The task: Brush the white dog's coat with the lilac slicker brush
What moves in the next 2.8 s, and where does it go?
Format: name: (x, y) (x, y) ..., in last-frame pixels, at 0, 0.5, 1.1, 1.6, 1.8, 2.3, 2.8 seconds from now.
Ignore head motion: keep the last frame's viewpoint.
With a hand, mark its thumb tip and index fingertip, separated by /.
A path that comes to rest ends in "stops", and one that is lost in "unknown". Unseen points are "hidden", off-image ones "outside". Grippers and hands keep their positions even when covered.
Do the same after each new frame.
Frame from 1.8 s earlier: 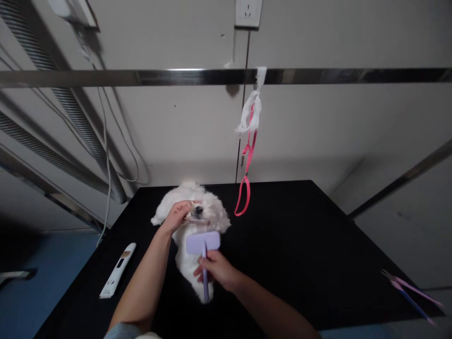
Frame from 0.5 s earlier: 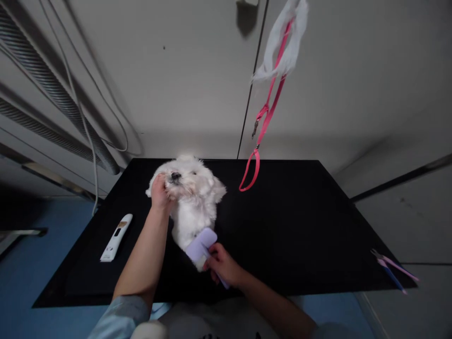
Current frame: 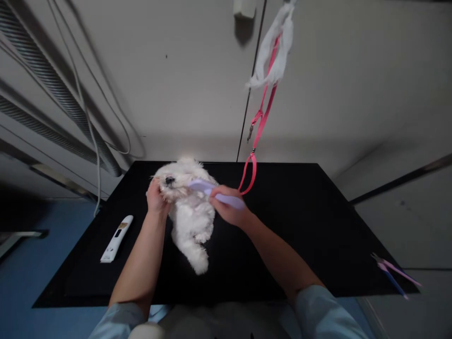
lilac slicker brush: (210, 191) (193, 209) (180, 201) (195, 172) (190, 186) (196, 212) (201, 176)
right hand: (206, 207)/(206, 205) (199, 204)/(197, 201) (187, 197)/(190, 194) (191, 186)/(192, 183) (199, 187)/(199, 185) (201, 207)/(200, 204) (202, 188)/(201, 186)

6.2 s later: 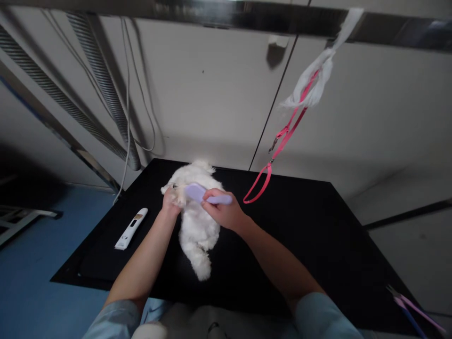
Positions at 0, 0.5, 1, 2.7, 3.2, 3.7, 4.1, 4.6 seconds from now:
lilac slicker brush: (203, 195) (201, 196) (203, 218) (203, 219) (221, 219) (222, 207) (240, 195) (223, 232)
small white dog: (196, 212) (197, 214) (196, 202) (200, 196) (200, 205) (203, 216) (207, 214) (207, 212)
left hand: (177, 184)/(184, 180) (179, 186)/(182, 181) (173, 189)/(181, 181) (183, 189)/(190, 186) (182, 187)/(188, 186) (197, 177)/(200, 181) (215, 175)/(214, 183) (221, 170)/(225, 179)
right hand: (200, 206)/(200, 204) (205, 197)/(205, 197) (220, 212)/(220, 212) (219, 220)/(219, 219) (220, 227)/(220, 226) (224, 218)/(223, 218) (231, 211)/(230, 210) (231, 243)/(228, 238)

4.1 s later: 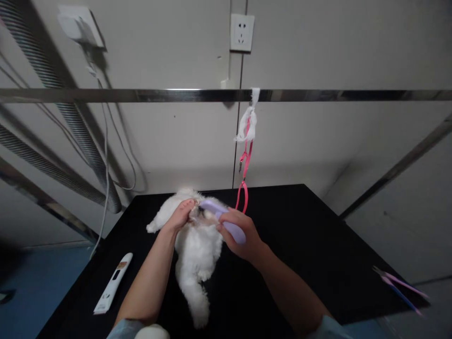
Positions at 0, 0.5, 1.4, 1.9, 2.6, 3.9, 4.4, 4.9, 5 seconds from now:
lilac slicker brush: (219, 214) (212, 255) (206, 251) (212, 242) (216, 247) (206, 251) (236, 233) (227, 216) (225, 221)
small white dog: (194, 240) (194, 239) (197, 232) (196, 238) (198, 243) (199, 229) (199, 232) (199, 236) (198, 235)
left hand: (196, 201)/(197, 209) (201, 195)/(207, 202) (206, 200)/(204, 208) (210, 204)/(207, 213) (220, 199)/(221, 207) (221, 194)/(218, 204) (216, 194)/(217, 202) (222, 211)/(221, 213) (219, 216)/(222, 214)
right hand: (214, 231)/(213, 230) (220, 263)/(218, 259) (204, 260)/(213, 265) (209, 258)/(216, 258) (213, 251)/(211, 249) (210, 245)/(204, 255) (221, 234)/(216, 241) (216, 222)/(216, 223) (216, 233)/(217, 234)

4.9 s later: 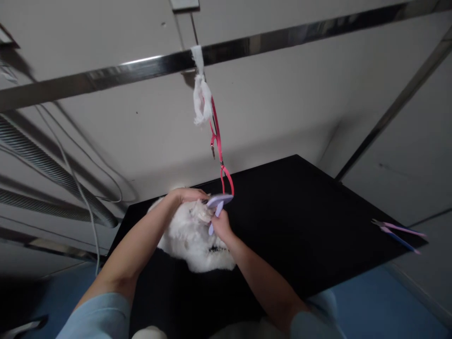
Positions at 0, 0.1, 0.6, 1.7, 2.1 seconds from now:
lilac slicker brush: (220, 205) (218, 211) (212, 228) (202, 249) (209, 249)
small white dog: (191, 234) (191, 233) (184, 238) (179, 239) (180, 240)
left hand: (211, 203)/(210, 205) (209, 208)/(212, 206) (205, 204)/(204, 206) (202, 202)/(198, 207) (199, 201)/(194, 206)
right hand: (209, 215)/(209, 215) (211, 225)/(213, 226) (211, 234)/(210, 232) (203, 239)/(202, 250) (210, 258)/(211, 255)

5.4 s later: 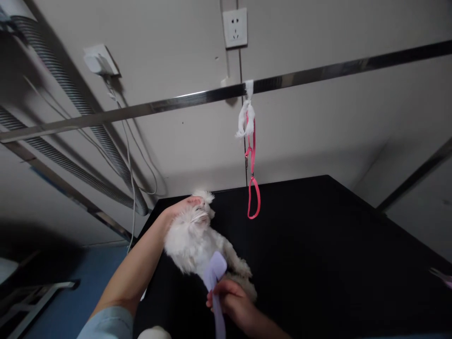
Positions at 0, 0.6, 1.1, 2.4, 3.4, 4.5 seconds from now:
lilac slicker brush: (215, 280) (195, 271) (208, 243) (207, 245) (195, 259) (198, 274)
right hand: (218, 294)/(216, 293) (199, 274)/(208, 272) (201, 274)/(201, 266) (200, 270)/(200, 266) (197, 264)/(196, 264) (197, 276)/(198, 278)

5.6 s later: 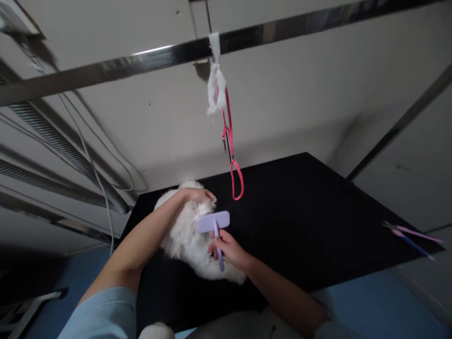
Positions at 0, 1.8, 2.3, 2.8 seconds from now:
lilac slicker brush: (215, 227) (228, 204) (228, 195) (214, 206)
left hand: (208, 207)/(213, 206) (219, 204)/(217, 206) unknown
right hand: (213, 244)/(213, 243) (231, 194)/(234, 194) (227, 194)/(230, 192) (219, 207)/(221, 206)

